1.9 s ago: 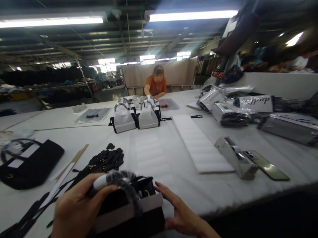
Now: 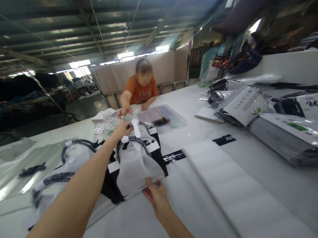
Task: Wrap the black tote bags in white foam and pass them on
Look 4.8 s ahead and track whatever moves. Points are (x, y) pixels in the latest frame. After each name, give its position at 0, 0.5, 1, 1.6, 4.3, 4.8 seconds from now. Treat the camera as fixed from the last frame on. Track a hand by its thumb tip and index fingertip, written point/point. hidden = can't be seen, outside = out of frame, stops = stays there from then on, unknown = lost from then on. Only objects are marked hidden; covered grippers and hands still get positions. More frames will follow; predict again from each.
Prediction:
foam-wrapped black tote bag: (139, 165) (139, 140) (137, 138) (137, 138) (138, 125) (126, 121)
foam-wrapped black tote bag: (145, 134) (146, 114) (147, 101) stops
foam-wrapped black tote bag: (82, 155) (82, 155) (82, 155) (82, 155) hidden (122, 144)
foam-wrapped black tote bag: (65, 195) (65, 195) (65, 195) (65, 195) hidden (150, 144)
right hand: (148, 177)/(152, 176) (144, 145)/(146, 148) (145, 166)/(145, 161) (136, 174)/(137, 169) unknown

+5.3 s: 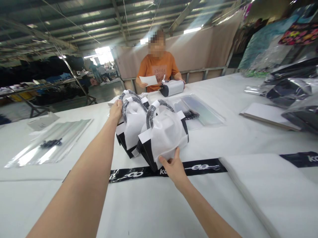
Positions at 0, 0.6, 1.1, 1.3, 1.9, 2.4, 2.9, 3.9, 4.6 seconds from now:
foam-wrapped black tote bag: (133, 102) (124, 96) (118, 104) (118, 104) (118, 104) (118, 104) (118, 104) hidden hidden
foam-wrapped black tote bag: (132, 127) (125, 119) (123, 122) stops
foam-wrapped black tote bag: (163, 134) (154, 126) stops
left hand: (120, 100)/(122, 103) (116, 103)/(118, 103) (156, 189)/(154, 166) (158, 207)/(154, 177) (143, 204)/(140, 178) (156, 204)/(152, 179) outside/(133, 208) unknown

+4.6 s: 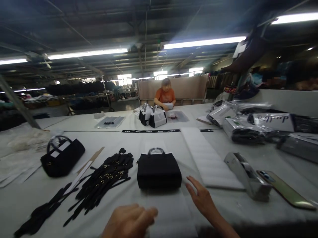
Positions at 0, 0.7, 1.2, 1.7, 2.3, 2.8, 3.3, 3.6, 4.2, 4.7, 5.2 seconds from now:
black tote bag: (158, 171) (158, 171) (160, 172) (161, 173) (161, 166) (157, 173) (156, 171) (157, 170) (157, 172) (158, 174) (158, 164)
white foam sheet: (157, 197) (157, 197) (157, 197) (156, 142) (158, 142) (157, 151) (159, 144) (160, 145) (160, 146) (157, 152) (159, 154)
right hand: (187, 183)/(186, 177) (180, 169)/(182, 162) (176, 148)/(176, 146) (163, 144)/(164, 144) (165, 153)/(167, 154) (160, 153)/(158, 149) (159, 155)/(158, 153) (160, 154)/(158, 152) (154, 152)/(155, 153) (160, 151)/(160, 151) (161, 154)/(161, 156)

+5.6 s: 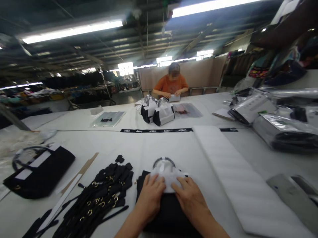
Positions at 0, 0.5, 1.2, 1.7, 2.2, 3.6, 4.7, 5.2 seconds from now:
black tote bag: (166, 202) (166, 211) (164, 205) (165, 209) (167, 204) (162, 206) (164, 207) (164, 209)
white foam sheet: (166, 178) (163, 186) outside outside outside outside outside (169, 219)
left hand: (158, 190)/(166, 188) outside/(171, 194) (181, 234)/(172, 195) (179, 236)/(175, 193) (182, 233)/(176, 190) outside/(172, 194) (176, 233)/(177, 200) (166, 210)/(170, 194)
right hand: (179, 189)/(171, 187) (178, 197)/(175, 199) outside outside outside (181, 201)/(172, 194) outside (175, 201)/(174, 202)

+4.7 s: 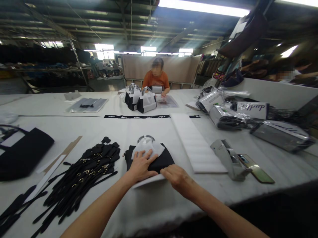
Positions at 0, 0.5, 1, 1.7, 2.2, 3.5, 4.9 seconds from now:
white foam sheet: (150, 177) (152, 166) (152, 161) (153, 161) (151, 159) (154, 158) hidden
left hand: (157, 172)/(158, 155) (150, 160)/(153, 153) (146, 163)/(144, 156) (145, 154)/(144, 156) (149, 158)/(148, 153) (165, 170)/(157, 152) unknown
right hand: (166, 173)/(163, 176) (157, 155)/(156, 156) (158, 152)/(160, 155) (155, 155)/(158, 154) (155, 153)/(156, 154) (167, 142)/(163, 146) (193, 162)/(190, 160)

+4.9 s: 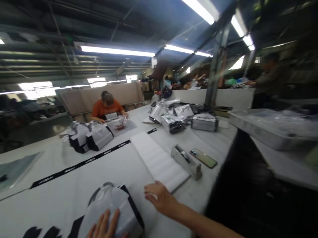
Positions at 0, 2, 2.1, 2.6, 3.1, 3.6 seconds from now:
black tote bag: hidden (105, 230) (104, 231) (102, 226) (101, 221) (102, 221)
white foam sheet: hidden (108, 224) (107, 225) (105, 221) (103, 218) (104, 217)
piece of clear tape: hidden hidden hidden (116, 198) (117, 201) (122, 202)
right hand: (151, 192)/(149, 191) (203, 182)/(205, 186) (193, 181)/(194, 182) (124, 204)/(128, 209) (120, 199)/(121, 197) (120, 199)/(118, 187)

